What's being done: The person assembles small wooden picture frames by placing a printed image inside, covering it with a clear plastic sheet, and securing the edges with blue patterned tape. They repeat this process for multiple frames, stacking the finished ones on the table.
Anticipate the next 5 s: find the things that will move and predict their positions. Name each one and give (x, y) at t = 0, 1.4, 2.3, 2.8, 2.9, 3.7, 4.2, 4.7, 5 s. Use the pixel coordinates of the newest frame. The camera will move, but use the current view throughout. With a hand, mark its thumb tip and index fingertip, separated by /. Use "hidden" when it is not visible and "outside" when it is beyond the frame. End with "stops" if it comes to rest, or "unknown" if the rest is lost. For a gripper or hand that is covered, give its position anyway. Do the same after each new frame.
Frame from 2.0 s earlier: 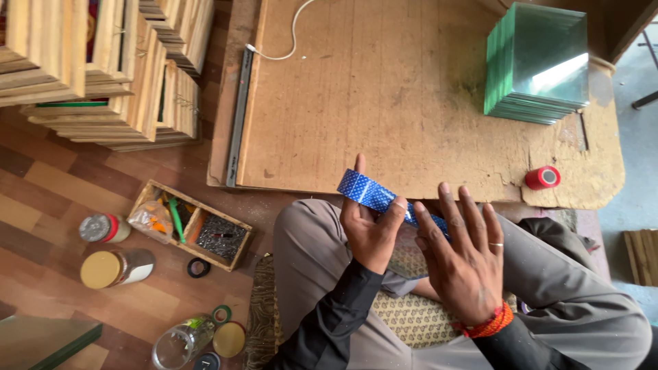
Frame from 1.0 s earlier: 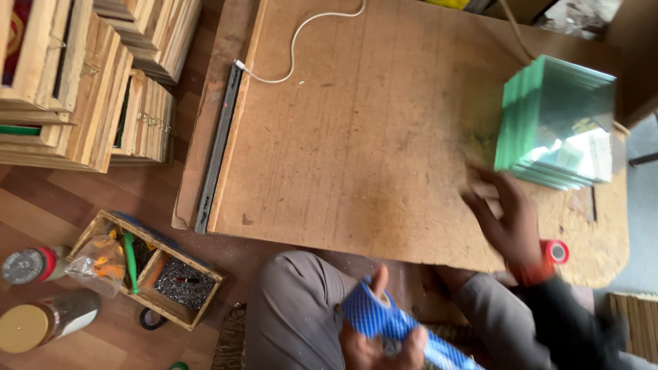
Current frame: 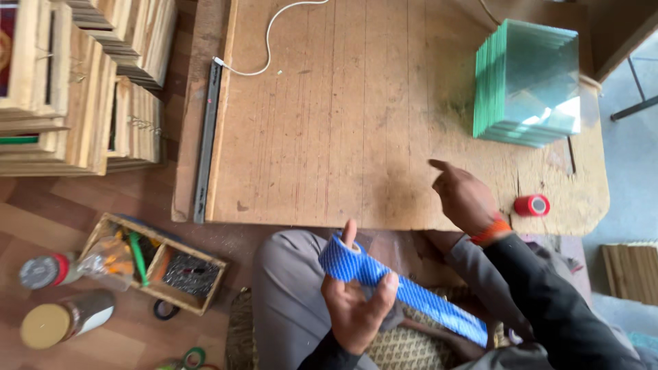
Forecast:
blue dotted tape roll: (341, 258) (329, 280) (329, 281) (329, 283) (328, 283) (330, 281) (327, 286) (328, 277) (326, 272)
small wooden picture frame: (427, 306) (418, 331) (419, 332) (419, 334) (418, 333) (417, 329) (419, 337) (420, 327) (415, 320)
small clear glass strip: (440, 170) (464, 287) (468, 302) (467, 273) (480, 296) (459, 331) (451, 286) (489, 292) (440, 182)
left hand: (388, 278)/(350, 226) (381, 307)/(337, 241) (382, 308)/(337, 242) (381, 307)/(336, 241) (381, 308)/(335, 242) (381, 307)/(334, 242) (378, 310)/(333, 246) (380, 302)/(332, 238) (379, 297)/(329, 235)
right hand: (435, 185)/(430, 158) (470, 316)/(493, 277) (476, 321)/(494, 279) (475, 281)/(484, 239) (494, 313)/(515, 277) (475, 361)/(483, 352) (475, 319)/(481, 309) (501, 325)/(496, 296) (435, 350)/(448, 330)

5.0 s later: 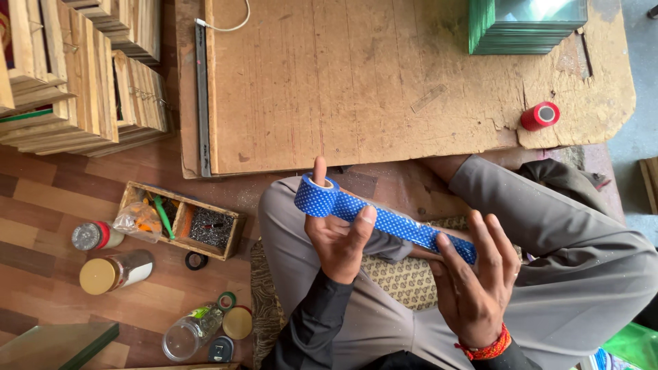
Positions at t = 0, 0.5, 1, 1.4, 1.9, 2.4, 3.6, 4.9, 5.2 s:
blue dotted tape roll: (317, 195) (311, 194) (310, 201) (313, 209) (327, 226) (324, 233) (332, 263) (345, 268) (336, 266)
small wooden picture frame: (407, 229) (402, 229) (402, 238) (383, 234) (372, 250) (375, 252) (390, 243) stops
left hand: (368, 211)/(318, 163) (363, 209)/(313, 161) (359, 214)/(311, 168) (365, 220)/(317, 174) (382, 252)/(325, 190) (380, 262)/(320, 192) (407, 292)/(331, 225) (413, 300)/(344, 235) (403, 300)/(333, 228)
right hand: (431, 257)/(440, 234) (428, 264)/(424, 230) (439, 265)/(452, 247) (407, 254)/(402, 230) (390, 267)/(376, 233) (384, 272)/(379, 246) (432, 262)/(454, 251) (432, 286)/(449, 259) (428, 279)/(453, 258)

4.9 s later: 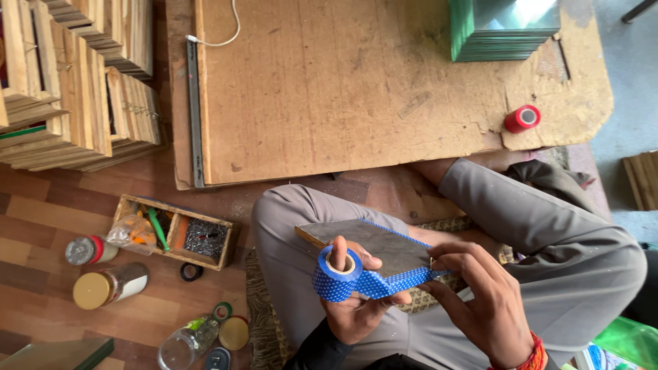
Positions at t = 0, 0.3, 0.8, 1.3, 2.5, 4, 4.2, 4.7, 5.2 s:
blue dotted tape roll: (337, 272) (328, 270) (313, 261) (313, 264) (308, 246) (336, 151) (350, 155) (361, 155) (361, 153)
small wooden picture frame: (378, 251) (378, 249) (371, 246) (368, 248) (370, 245) (430, 212) (429, 210) (435, 211) (435, 209)
left hand: (405, 301)/(335, 240) (395, 302)/(324, 233) (385, 295)/(312, 225) (381, 301)/(313, 228) (378, 285)/(309, 213) (380, 163)/(333, 128) (392, 165)/(344, 129) (401, 166)/(355, 131) (396, 163)/(356, 130)
right hand: (423, 287)/(438, 259) (419, 281)/(442, 258) (430, 277)/(462, 250) (429, 264)/(460, 244) (403, 270)/(411, 251) (474, 232)/(481, 218) (504, 220)/(500, 207) (507, 212)/(499, 190) (446, 204)/(426, 166)

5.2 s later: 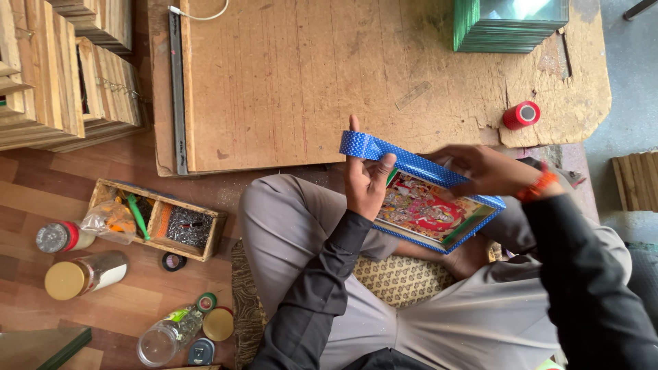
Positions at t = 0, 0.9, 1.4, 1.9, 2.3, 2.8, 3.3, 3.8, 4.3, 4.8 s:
blue dotted tape roll: (356, 144) (315, 161) (255, 202) (261, 203) (263, 211) (265, 210) (277, 209) (277, 206) (360, 157) (287, 110)
small wooden picture frame: (430, 206) (401, 209) (359, 214) (365, 219) (365, 220) (365, 227) (372, 229) (375, 228) (362, 206) (367, 195)
left hand: (392, 156)/(351, 120) (380, 185)/(307, 134) (321, 203)/(247, 171) (320, 204)/(258, 175) (320, 209)/(256, 185) (316, 227)/(256, 182) (327, 228)/(271, 180) (330, 227)/(270, 176) (397, 212)/(375, 129) (305, 126)/(284, 74)
right hand: (440, 201)/(422, 160) (414, 189)/(419, 189) (360, 213)/(363, 192) (345, 245)/(356, 202) (429, 262)/(446, 215) (338, 236)/(325, 199) (332, 237)/(314, 208) (430, 248)/(428, 226) (369, 233)/(377, 217) (397, 209)/(400, 190)

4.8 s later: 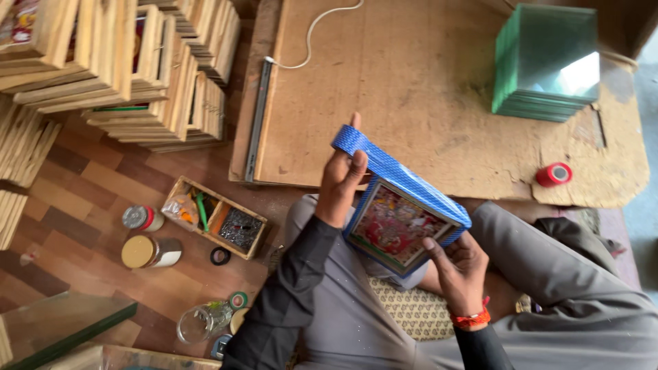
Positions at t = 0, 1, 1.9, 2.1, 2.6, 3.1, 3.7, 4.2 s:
blue dotted tape roll: (349, 141) (392, 173) (423, 192) (418, 198) (349, 222) (347, 223) (332, 243) (330, 253)
small wooden picture frame: (403, 221) (418, 241) (421, 259) (425, 266) (395, 278) (395, 274) (395, 292) (387, 315)
left hand: (362, 153)/(350, 115) (421, 188)/(406, 154) (440, 215)/(439, 167) (448, 243)/(431, 173) (382, 238)/(350, 201) (377, 232)/(349, 201) (363, 250)/(334, 218) (366, 277)/(335, 233)
right hand: (428, 241)/(433, 225) (481, 241)/(474, 230) (432, 213)/(438, 206) (463, 258)/(462, 255) (411, 266)/(423, 231) (405, 275)/(401, 239) (436, 323)/(446, 287) (427, 179)/(438, 143)

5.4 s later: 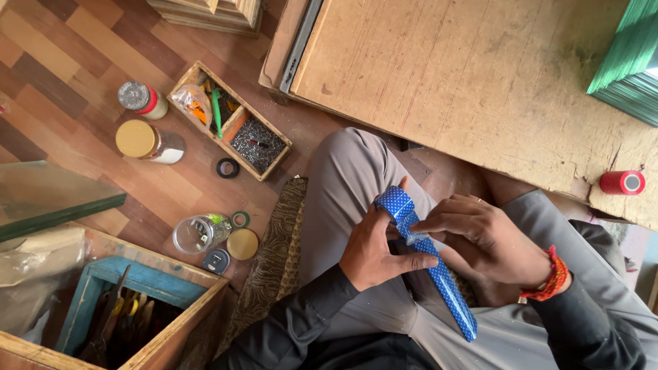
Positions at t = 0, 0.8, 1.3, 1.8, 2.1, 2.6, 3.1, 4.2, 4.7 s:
blue dotted tape roll: (394, 202) (394, 203) (394, 203) (395, 202) (394, 203) (383, 205) (431, 208) (443, 215) (425, 205)
small wooden picture frame: (434, 283) (436, 283) (437, 282) (437, 283) (436, 283) (440, 285) (448, 268) (461, 287) (458, 299)
small clear glass strip: (422, 236) (429, 232) (450, 225) (437, 237) (432, 232) (474, 205) hidden hidden (493, 135)
left hand: (437, 265)/(400, 176) (436, 264)/(398, 177) (439, 262)/(397, 177) (439, 264)/(400, 175) (437, 264)/(399, 175) (435, 263)/(384, 180) (466, 250)/(437, 188) (470, 271)/(451, 204) (446, 258)/(430, 191)
right hand: (442, 252)/(426, 231) (456, 241)/(429, 229) (468, 239)/(450, 221) (449, 254)/(435, 233) (440, 248)/(428, 229) (481, 202)/(469, 191) (455, 292)/(489, 254) (461, 290)/(470, 264) (481, 336)/(495, 325)

